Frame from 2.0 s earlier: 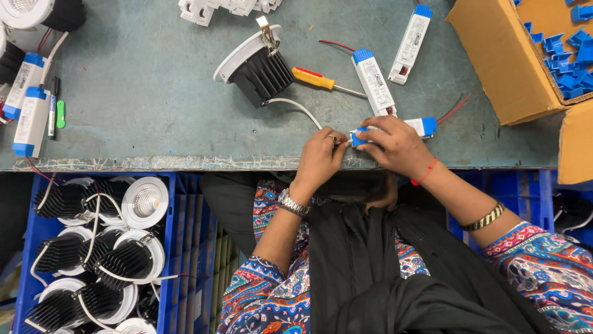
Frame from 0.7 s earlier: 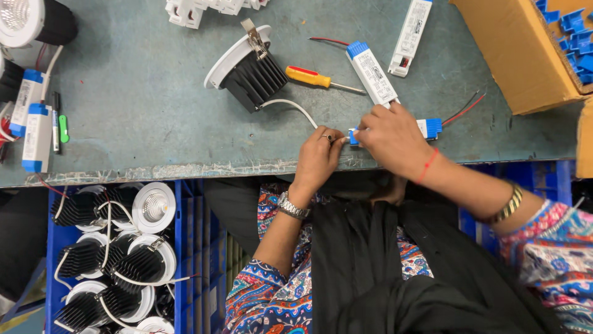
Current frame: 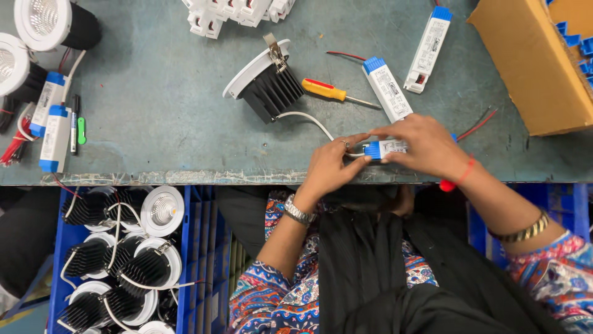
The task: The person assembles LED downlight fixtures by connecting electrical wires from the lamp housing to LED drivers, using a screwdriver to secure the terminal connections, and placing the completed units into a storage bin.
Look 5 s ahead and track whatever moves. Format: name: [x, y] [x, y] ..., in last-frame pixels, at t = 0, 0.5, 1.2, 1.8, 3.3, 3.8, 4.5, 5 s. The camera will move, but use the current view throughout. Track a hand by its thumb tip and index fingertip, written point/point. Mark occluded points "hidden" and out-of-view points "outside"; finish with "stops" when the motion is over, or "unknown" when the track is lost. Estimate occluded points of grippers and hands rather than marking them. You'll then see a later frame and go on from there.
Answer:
white downlight with black heat sink: [264, 82] [264, 82] [264, 82] [396, 165] hidden outside outside outside
white LED driver with blue end: [406, 147] [411, 140] [410, 133] [461, 130] hidden hidden hidden hidden
small blue terminal cap: [372, 150] [373, 145] [371, 137] hidden hidden hidden hidden hidden
left hand: [367, 160]/[365, 136] [369, 152]/[372, 135] [257, 68]/[202, 46] [372, 202]/[378, 201] [305, 105]/[316, 99] [353, 97]/[366, 87] [405, 138]/[409, 133] [400, 133]/[406, 131]
right hand: [388, 161]/[377, 134] [394, 157]/[387, 136] [392, 153]/[389, 127] [424, 133]/[398, 122] outside outside outside outside/[549, 333]

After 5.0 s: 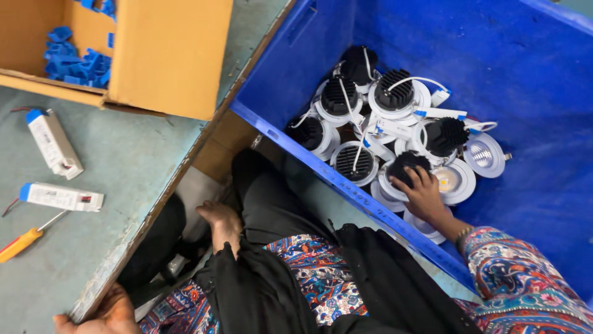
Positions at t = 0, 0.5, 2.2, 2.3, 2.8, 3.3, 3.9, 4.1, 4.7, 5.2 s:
left hand: [190, 205]/[200, 191] [67, 297]/[75, 268] outside outside outside [107, 313]/[101, 308] [139, 300]/[136, 296] [147, 297]/[143, 290] [110, 301]/[112, 296] [99, 307]/[100, 304]

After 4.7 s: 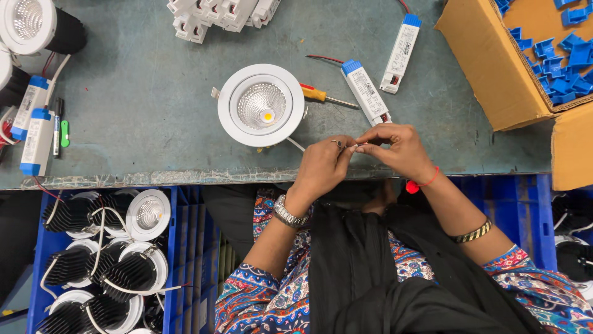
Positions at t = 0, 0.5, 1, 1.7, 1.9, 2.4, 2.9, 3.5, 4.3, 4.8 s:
white LED driver with blue end: [366, 94] [366, 94] [366, 94] [346, 128] [344, 125] stops
yellow and red screwdriver: [319, 95] [319, 95] [319, 95] [319, 95] [319, 95] [303, 82] [371, 55] [345, 133] [347, 127] [351, 130]
left hand: [353, 147]/[352, 144] [348, 142]/[347, 140] [340, 143]/[338, 147] [323, 159]/[321, 162] [323, 159]/[320, 161] [322, 162]/[318, 160] [327, 157]/[323, 157] [338, 161]/[331, 152] [315, 150]/[314, 147] [321, 151]/[316, 149]
right hand: [362, 148]/[360, 141] [355, 145]/[356, 145] [390, 116]/[388, 115] [367, 135]/[342, 115] [355, 148]/[338, 126] [300, 86]/[299, 63] [367, 57]/[359, 36] [343, 153]/[335, 144] [331, 146]/[339, 134] [335, 148]/[343, 137]

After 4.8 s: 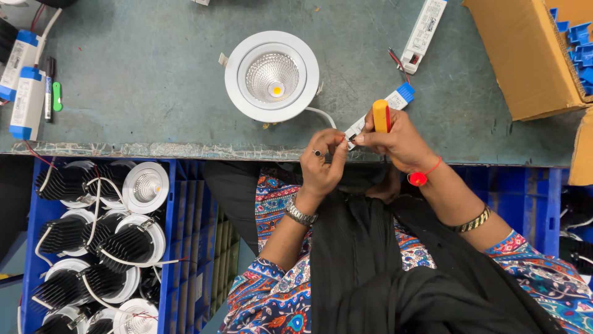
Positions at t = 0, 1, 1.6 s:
yellow and red screwdriver: [381, 122] [394, 113] [356, 126]
right hand: [360, 139]/[369, 129] [401, 126]/[419, 87] [365, 140]/[383, 107]

